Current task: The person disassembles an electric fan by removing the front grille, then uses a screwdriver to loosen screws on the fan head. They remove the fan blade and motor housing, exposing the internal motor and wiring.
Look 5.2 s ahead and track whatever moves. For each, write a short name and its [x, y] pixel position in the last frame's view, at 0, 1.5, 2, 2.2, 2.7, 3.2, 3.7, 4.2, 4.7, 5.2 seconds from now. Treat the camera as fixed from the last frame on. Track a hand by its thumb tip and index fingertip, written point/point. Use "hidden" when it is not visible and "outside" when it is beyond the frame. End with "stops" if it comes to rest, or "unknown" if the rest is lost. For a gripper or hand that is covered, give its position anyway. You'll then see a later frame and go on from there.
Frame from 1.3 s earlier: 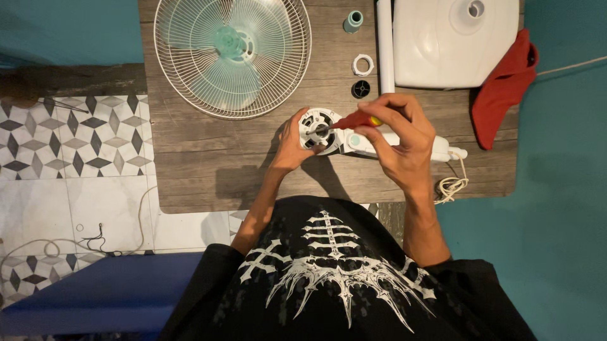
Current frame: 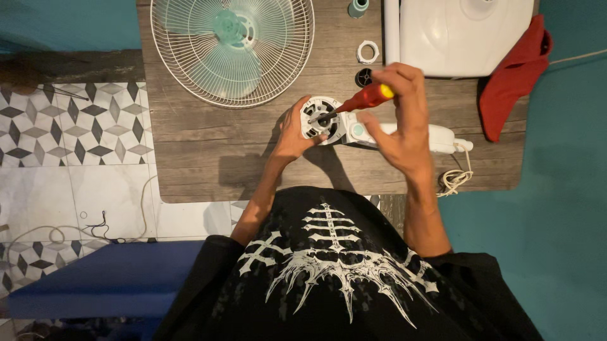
right hand: [362, 116]/[378, 79] [358, 117]/[373, 88] [359, 111]/[371, 85] [376, 113]/[380, 84] [365, 110]/[376, 78] [361, 109]/[382, 77] [369, 106]/[382, 77] [380, 109]/[401, 69] [382, 109]/[389, 69] [363, 111]/[389, 67]

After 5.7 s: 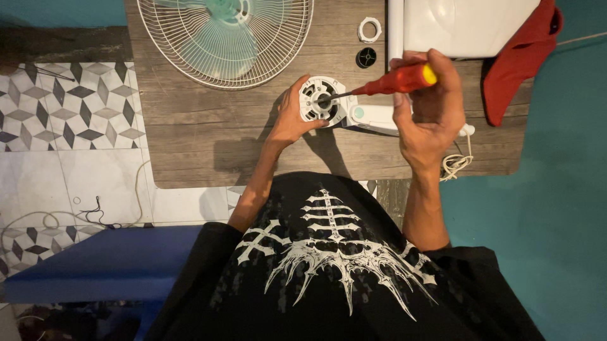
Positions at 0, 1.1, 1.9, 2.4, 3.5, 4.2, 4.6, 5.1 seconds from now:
red screwdriver with yellow cap: [372, 88] [381, 99] [382, 96] [376, 106] [381, 103] [376, 105] [372, 110] [375, 104]
right hand: [396, 90]/[429, 54] [403, 98]/[434, 63] [396, 95]/[438, 66] [380, 106]/[412, 79] [398, 103]/[415, 82] [397, 98]/[412, 90] [404, 114]/[416, 86] [381, 105]/[406, 80]

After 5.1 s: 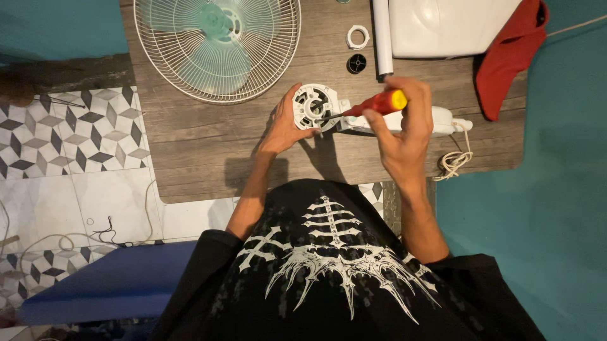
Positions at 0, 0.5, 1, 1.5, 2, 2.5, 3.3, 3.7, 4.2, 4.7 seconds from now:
left hand: [319, 133]/[297, 84] [320, 135]/[298, 85] [320, 135]/[299, 86] [319, 135]/[298, 85] [319, 134]/[299, 85] [319, 133]/[298, 84] [321, 137]/[299, 84] [319, 137]/[301, 85] [326, 141]/[307, 92] [329, 142]/[304, 95]
right hand: [367, 109]/[389, 84] [384, 112]/[393, 78] [382, 100]/[401, 71] [369, 107]/[388, 81] [371, 109]/[384, 80] [373, 101]/[383, 72] [371, 98]/[381, 66] [374, 97]/[389, 75] [376, 105]/[393, 81] [363, 101]/[381, 73]

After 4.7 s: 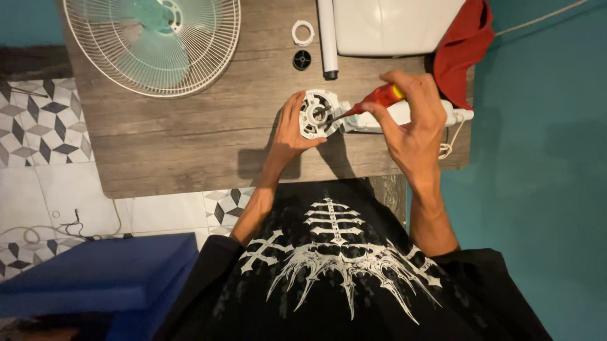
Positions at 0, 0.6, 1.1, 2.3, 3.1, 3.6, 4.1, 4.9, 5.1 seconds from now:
red screwdriver with yellow cap: [365, 105] [359, 110] [356, 110] [354, 114] [352, 110] [348, 110] [350, 112] [348, 106] [349, 107]
right hand: [368, 104]/[388, 76] [370, 111]/[377, 76] [372, 100]/[374, 78] [370, 109]/[375, 75] [373, 103]/[392, 76] [354, 102]/[371, 84] [352, 110]/[370, 83] [368, 108]/[375, 76] [357, 108]/[378, 76]

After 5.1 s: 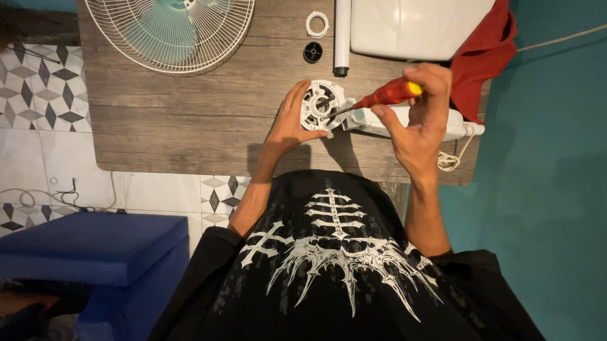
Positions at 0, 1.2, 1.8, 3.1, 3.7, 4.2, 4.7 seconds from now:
red screwdriver with yellow cap: [372, 99] [376, 91] [377, 89] [382, 91] [379, 89] [381, 88] [410, 81]
right hand: [379, 101]/[408, 69] [392, 93]/[414, 58] [393, 83]/[418, 49] [399, 89]/[427, 52] [392, 86]/[424, 49] [403, 85]/[434, 52] [445, 71]/[489, 45]

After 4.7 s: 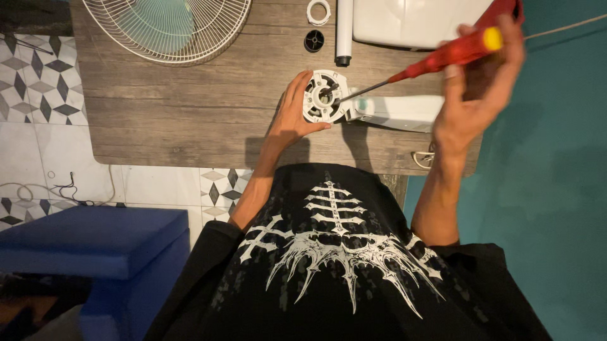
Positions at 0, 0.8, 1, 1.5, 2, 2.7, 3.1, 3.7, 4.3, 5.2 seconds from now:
red screwdriver with yellow cap: [417, 69] [408, 68] [396, 72] [387, 76] [374, 77] stops
white fan motor head with neck and cord: [373, 108] [375, 105] [374, 106] [374, 108] [391, 109] [383, 112] [380, 116] [378, 116] [380, 115] [384, 130]
left hand: [328, 129]/[309, 72] [331, 127]/[311, 71] [332, 129]/[312, 72] [329, 133]/[311, 75] [327, 136]/[306, 78] [316, 145]/[309, 82] [311, 146]/[306, 82] [309, 137]/[306, 86] [305, 85]/[317, 78] [340, 118]/[343, 120]
right hand: [454, 59]/[503, 30] [440, 55]/[454, 52] [423, 62]/[429, 63] [412, 71]/[428, 66] [338, 91]/[350, 89] [331, 99]/[349, 106] [330, 102]/[346, 110] [330, 101]/[348, 109] [329, 105]/[347, 110] [332, 130]/[350, 131]

